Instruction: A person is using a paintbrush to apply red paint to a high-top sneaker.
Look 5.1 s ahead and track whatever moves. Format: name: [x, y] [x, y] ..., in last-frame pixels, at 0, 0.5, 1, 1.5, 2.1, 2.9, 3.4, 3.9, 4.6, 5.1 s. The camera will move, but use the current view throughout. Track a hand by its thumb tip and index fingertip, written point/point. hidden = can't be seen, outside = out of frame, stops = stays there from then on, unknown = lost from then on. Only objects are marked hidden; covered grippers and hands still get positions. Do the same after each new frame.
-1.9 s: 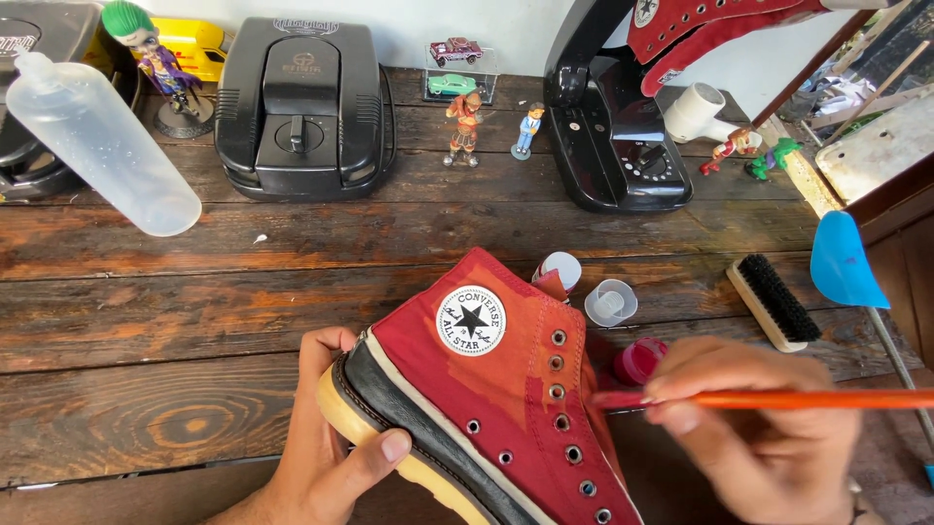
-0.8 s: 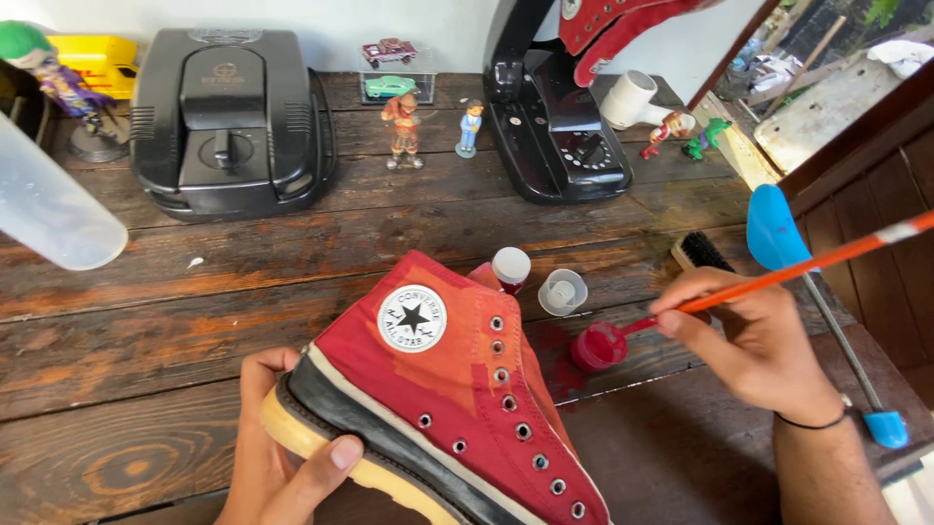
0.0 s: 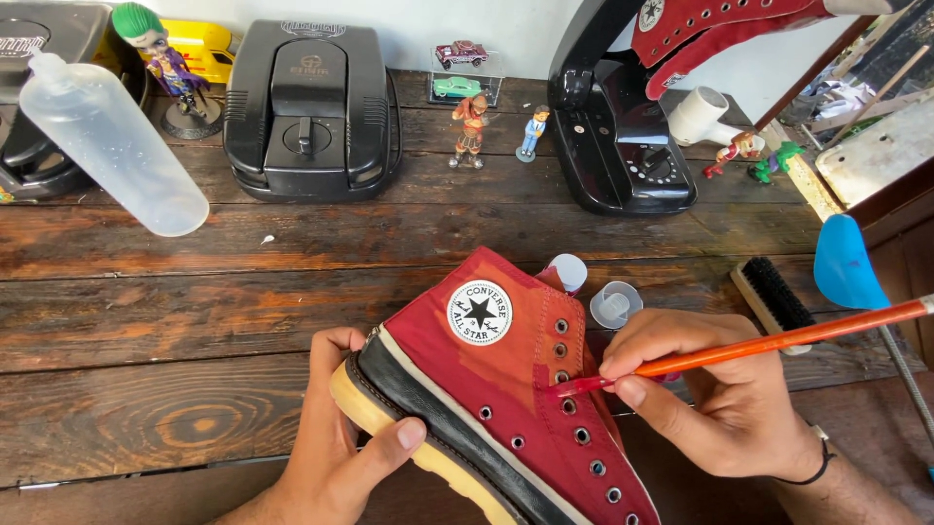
red high-top sneaker with faded patches: [485, 394] [486, 392] [485, 392] [484, 392] [484, 391] [485, 391] [484, 390] [484, 390] [495, 410] [421, 461]
long orange-handled paintbrush: [781, 340] [778, 346] [780, 349] [779, 364] [773, 378] [781, 376] [785, 370] [788, 373] [919, 374] outside
left hand: [415, 422]/[373, 365] [416, 422]/[374, 368] [416, 423]/[374, 366] [416, 421]/[374, 367] [416, 423]/[373, 365] [414, 421]/[372, 368] [414, 423]/[372, 367] [414, 422]/[372, 366] [388, 386]/[367, 361] outside
right hand: [617, 381]/[610, 371] [620, 389]/[611, 380] [631, 383]/[623, 378] [612, 383]/[599, 376] [611, 375]/[603, 362] [626, 383]/[617, 379] [625, 369]/[618, 360] [628, 379]/[619, 375] [763, 357]/[750, 347] [828, 319]/[811, 315]

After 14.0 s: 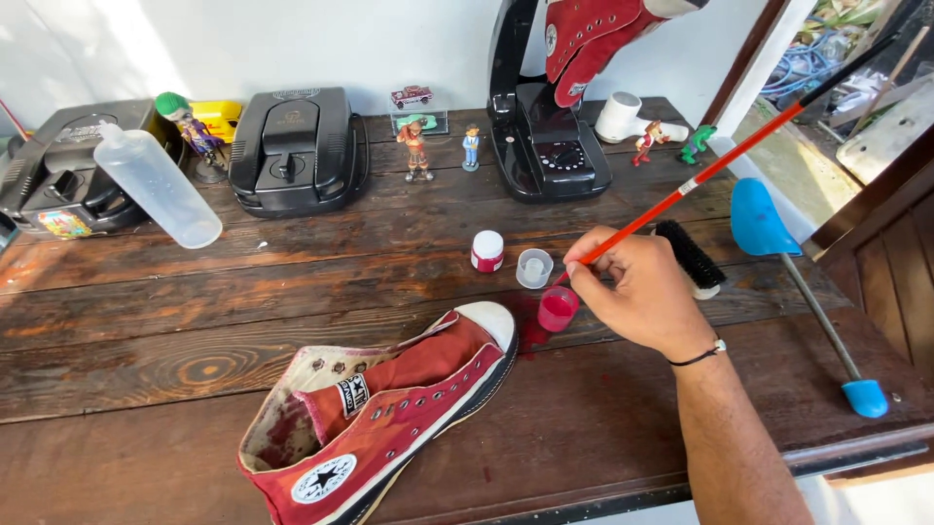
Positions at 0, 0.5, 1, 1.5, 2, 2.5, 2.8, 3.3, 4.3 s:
red high-top sneaker with faded patches: [372, 416] [372, 416] [372, 416] [348, 440] [408, 335] [430, 250] [428, 238] [432, 227] [439, 240]
long orange-handled paintbrush: [715, 166] [710, 173] [688, 195] [703, 189] [731, 194] [729, 198] [699, 251] [673, 243] [651, 222]
right hand: [575, 268]/[570, 274] [581, 269]/[578, 280] [581, 276]/[580, 289] [589, 268]/[587, 280] [593, 263]/[586, 277] [600, 273]/[595, 278] [574, 289]/[576, 291] [561, 288]/[561, 288] [557, 276]/[560, 288]

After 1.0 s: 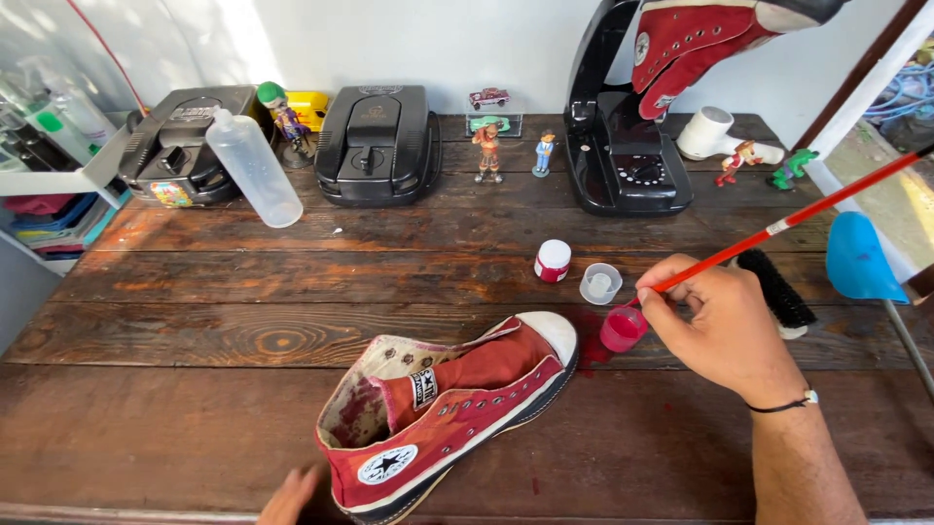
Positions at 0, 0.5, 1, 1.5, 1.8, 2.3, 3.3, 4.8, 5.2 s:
red high-top sneaker with faded patches: [438, 411] [402, 425] [473, 333] [504, 253] [503, 242] [508, 231] [514, 244] [509, 253] [509, 252]
long orange-handled paintbrush: [781, 225] [800, 220] [833, 229] [827, 233] [786, 285] [756, 274] [734, 249] [733, 258] [760, 249]
left hand: [365, 494]/[331, 443] [291, 465]/[283, 440] [393, 293]/[430, 305] [430, 286]/[454, 291] [432, 288]/[440, 301] stops
right hand: [648, 297]/[646, 310] [659, 290]/[654, 301] [664, 285]/[654, 298] [669, 295]/[662, 300] [638, 308]/[640, 312] [625, 306]/[625, 306] [623, 293]/[625, 306] [623, 297]/[625, 309] [644, 292]/[645, 302]

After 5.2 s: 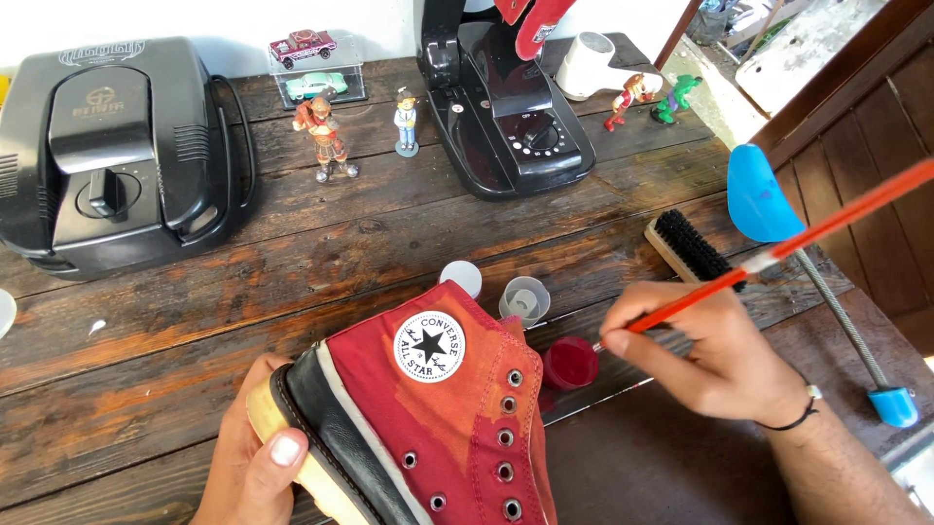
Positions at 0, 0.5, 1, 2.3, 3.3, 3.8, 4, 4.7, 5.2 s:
long orange-handled paintbrush: [759, 262] [788, 269] [774, 287] [627, 467] [686, 370] [683, 394] [686, 378] [638, 463] [806, 286]
right hand: [609, 338]/[611, 348] [644, 325]/[639, 332] [667, 325]/[650, 318] [543, 451]/[552, 452] [574, 385]/[569, 370] [566, 398]/[559, 384] [580, 374]/[577, 357] [539, 446]/[544, 436] [661, 330]/[658, 323]

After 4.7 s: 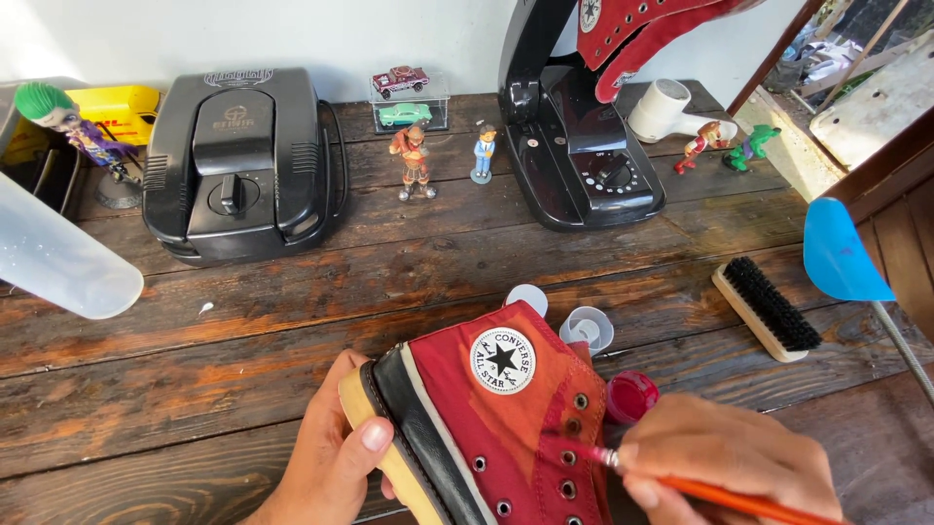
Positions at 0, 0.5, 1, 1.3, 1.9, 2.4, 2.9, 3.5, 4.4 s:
long orange-handled paintbrush: [722, 497] [906, 346] [865, 368] [905, 376] [848, 471] [740, 509] [743, 509] [738, 519] [739, 521]
right hand: [618, 467]/[623, 459] [741, 373]/[738, 366] [679, 392]/[676, 396] [715, 383]/[712, 384] [722, 466]/[692, 445] [683, 475]/[673, 474] [685, 474]/[672, 472] [677, 486]/[671, 484] [683, 496]/[671, 487]

